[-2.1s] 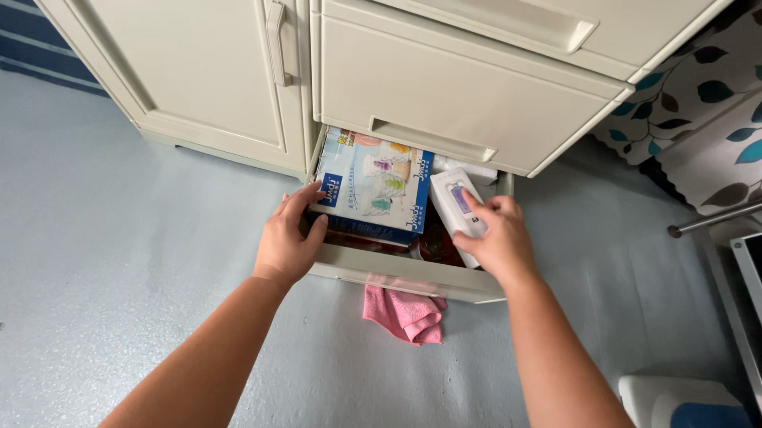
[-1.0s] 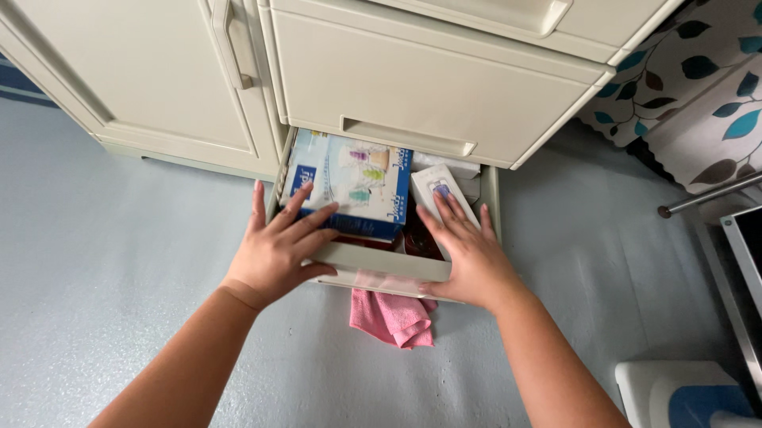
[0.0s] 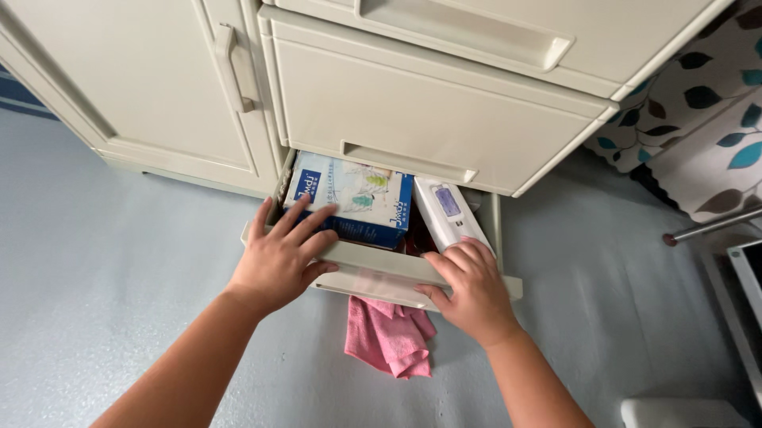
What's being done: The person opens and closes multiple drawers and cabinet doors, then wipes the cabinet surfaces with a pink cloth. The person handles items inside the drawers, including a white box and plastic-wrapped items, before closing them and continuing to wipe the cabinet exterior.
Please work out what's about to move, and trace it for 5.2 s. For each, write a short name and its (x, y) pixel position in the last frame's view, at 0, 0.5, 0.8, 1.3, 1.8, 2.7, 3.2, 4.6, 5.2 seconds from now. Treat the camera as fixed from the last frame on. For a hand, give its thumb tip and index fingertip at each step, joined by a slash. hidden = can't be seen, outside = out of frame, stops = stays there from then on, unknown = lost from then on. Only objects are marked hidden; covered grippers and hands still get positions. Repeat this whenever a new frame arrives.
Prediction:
cream plastic drawer with boxes: (383, 266) (385, 232) (391, 199) (389, 198) (401, 202) hidden hidden hidden hidden
cream plastic drawer with bags: (426, 105) (426, 105) (426, 105) (426, 105) (422, 120) (393, 266) (396, 269) (396, 252) (388, 275)
small white box with purple picture: (451, 216) (450, 196) hidden hidden hidden hidden hidden hidden hidden
translucent plastic bag with orange print: hidden hidden hidden hidden hidden (433, 146) (433, 146) (433, 146) (429, 129)
left hand: (335, 265)/(331, 236) (346, 219)/(342, 158) (350, 197)/(360, 144) (350, 222)/(355, 162) (359, 111)/(370, 132) (367, 261)/(359, 260) (370, 264)/(329, 268) (298, 194)/(227, 140) (292, 207)/(227, 158)
right hand: (417, 288)/(428, 254) (416, 243)/(421, 199) (436, 211)/(415, 176) (426, 217)/(420, 169) (407, 229)/(430, 183) (453, 263)/(485, 223) (451, 273)/(480, 234) (562, 271)/(664, 254) (464, 191)/(492, 155)

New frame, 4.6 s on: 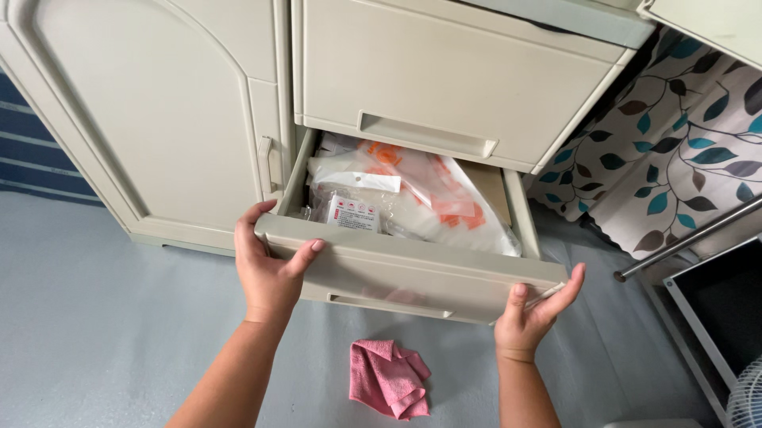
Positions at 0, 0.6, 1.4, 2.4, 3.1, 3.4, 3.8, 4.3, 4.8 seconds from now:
cream plastic drawer with bags: (405, 271) (403, 279) (413, 279) (409, 281) (410, 284) (405, 283) (408, 278) (415, 262) (405, 190)
translucent plastic bag with orange print: (429, 194) (417, 187) (421, 195) (419, 190) (436, 201) (409, 190) (434, 208) stops
left hand: (325, 237)/(271, 201) (320, 247)/(270, 214) (325, 249)/(272, 217) (328, 248)/(275, 216) (323, 254)/(271, 217) (324, 255)/(271, 220) (329, 258)/(272, 219) (349, 241)/(246, 180) (376, 204)/(337, 135)
right hand: (520, 281)/(586, 263) (444, 229)/(461, 202) (513, 228)/(496, 211) (442, 215)/(445, 188) (464, 204)/(464, 167) (411, 211)/(418, 191) (369, 285)/(364, 224) (435, 251)/(417, 221) (435, 193)/(414, 149)

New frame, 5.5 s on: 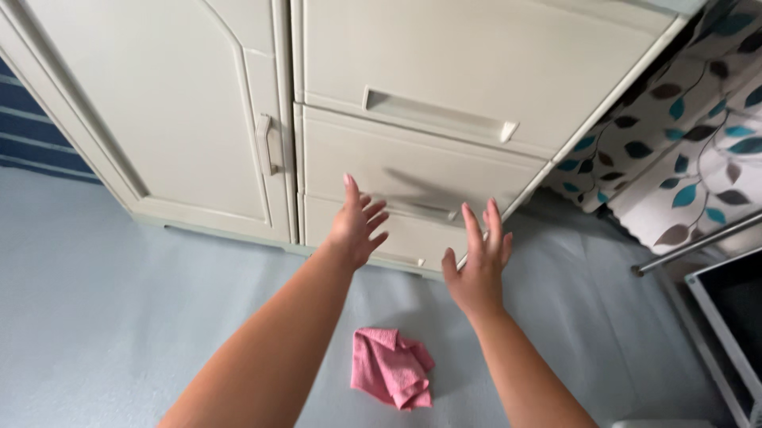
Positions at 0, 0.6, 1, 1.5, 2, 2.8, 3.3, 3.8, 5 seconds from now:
cream plastic drawer with bags: (417, 169) (407, 186) (406, 227) (391, 274) (395, 279) (401, 191) (427, 195) stops
pink cloth: (392, 367) (392, 367) (392, 367) (392, 367) (392, 367) (392, 367) (390, 371) (356, 326) (469, 141)
left hand: (352, 179)/(369, 199) (331, 187)/(367, 208) (330, 220)/(360, 237) (313, 273)/(348, 277) (322, 279)/(360, 283) (331, 267)/(344, 271) (324, 279)/(335, 281) (330, 298)/(322, 295) (402, 75)/(379, 114)
right hand: (448, 253)/(466, 207) (422, 291)/(435, 258) (421, 311)/(409, 274) (413, 310)/(392, 286) (412, 312)/(398, 288) (414, 230)/(413, 176) (392, 397)/(384, 360) (384, 319)/(374, 295) (499, 191)/(458, 173)

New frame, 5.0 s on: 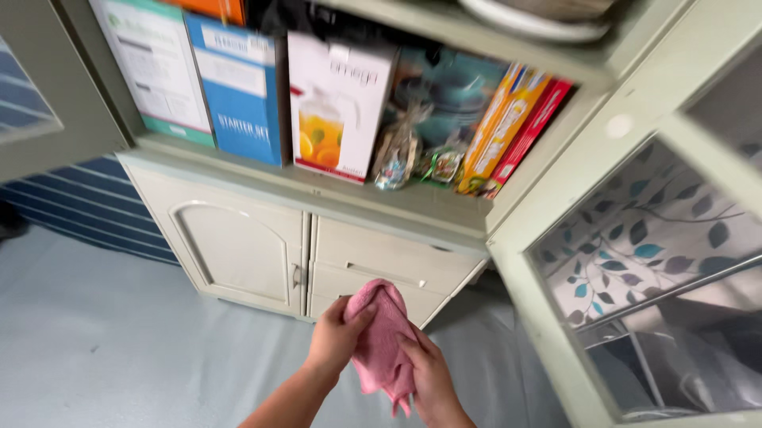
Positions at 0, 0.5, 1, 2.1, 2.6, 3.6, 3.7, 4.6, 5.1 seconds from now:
pink cloth: (381, 339) outside hidden hidden hidden hidden hidden hidden hidden
cream glass-paned cabinet door: (649, 256) (649, 256) outside hidden outside hidden hidden hidden hidden
left hand: (369, 305)/(364, 300) (392, 347)/(373, 318) unknown
right hand: (399, 338)/(393, 318) outside/(530, 378) unknown

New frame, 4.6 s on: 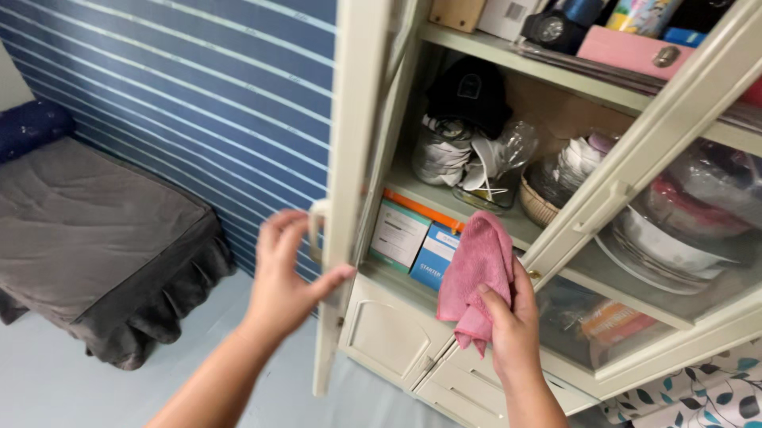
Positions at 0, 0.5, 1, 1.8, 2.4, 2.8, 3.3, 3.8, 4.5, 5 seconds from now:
pink cloth: (476, 279) (653, 306) (746, 141) (656, 128) (682, 124) (731, 98) outside outside (619, 143) (558, 110)
cream glass-paned cabinet door: (351, 166) (481, 158) (471, 138) (491, 124) stops
left hand: (347, 269)/(311, 222) (556, 283)/(522, 235) (572, 252)/(535, 208) (559, 224)/(556, 188) (693, 178)/(694, 128) outside outside outside (642, 164)/(629, 116) (563, 128)/(578, 80)
right hand: (482, 286)/(498, 253) (656, 311)/(679, 286) (706, 190)/(731, 157) (610, 176)/(624, 129) (637, 173)/(656, 114) outside outside outside (660, 172)/(684, 122) (621, 157)/(633, 116)

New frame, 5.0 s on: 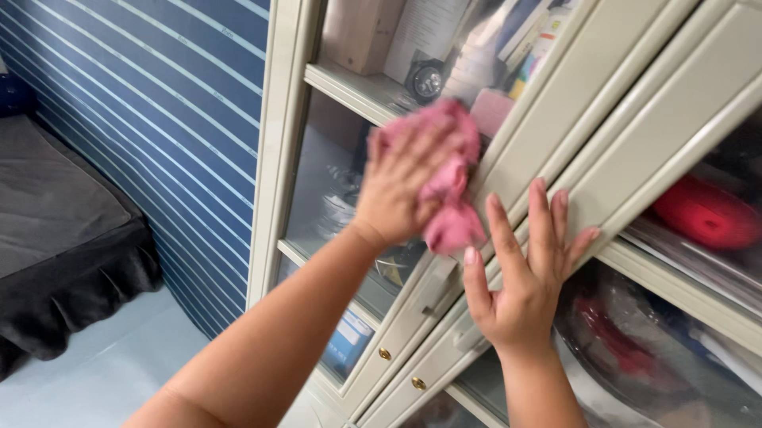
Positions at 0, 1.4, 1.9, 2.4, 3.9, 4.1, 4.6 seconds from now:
pink cloth: (433, 172) (258, 162) (284, 76) (261, 232) (462, 337) outside (498, 351)
left hand: (441, 197)/(455, 141) (275, 168)/(238, 122) (306, 97)/(282, 41) (273, 235)/(244, 201) (429, 343)/(443, 314) (427, 423)/(469, 381) (425, 268)/(407, 259)
right hand: (470, 252)/(489, 202) (448, 166)/(492, 113) (450, 168)/(489, 113) (446, 160)/(484, 101) (504, 398)/(527, 329) (524, 406)/(496, 364) (574, 357)/(618, 324)

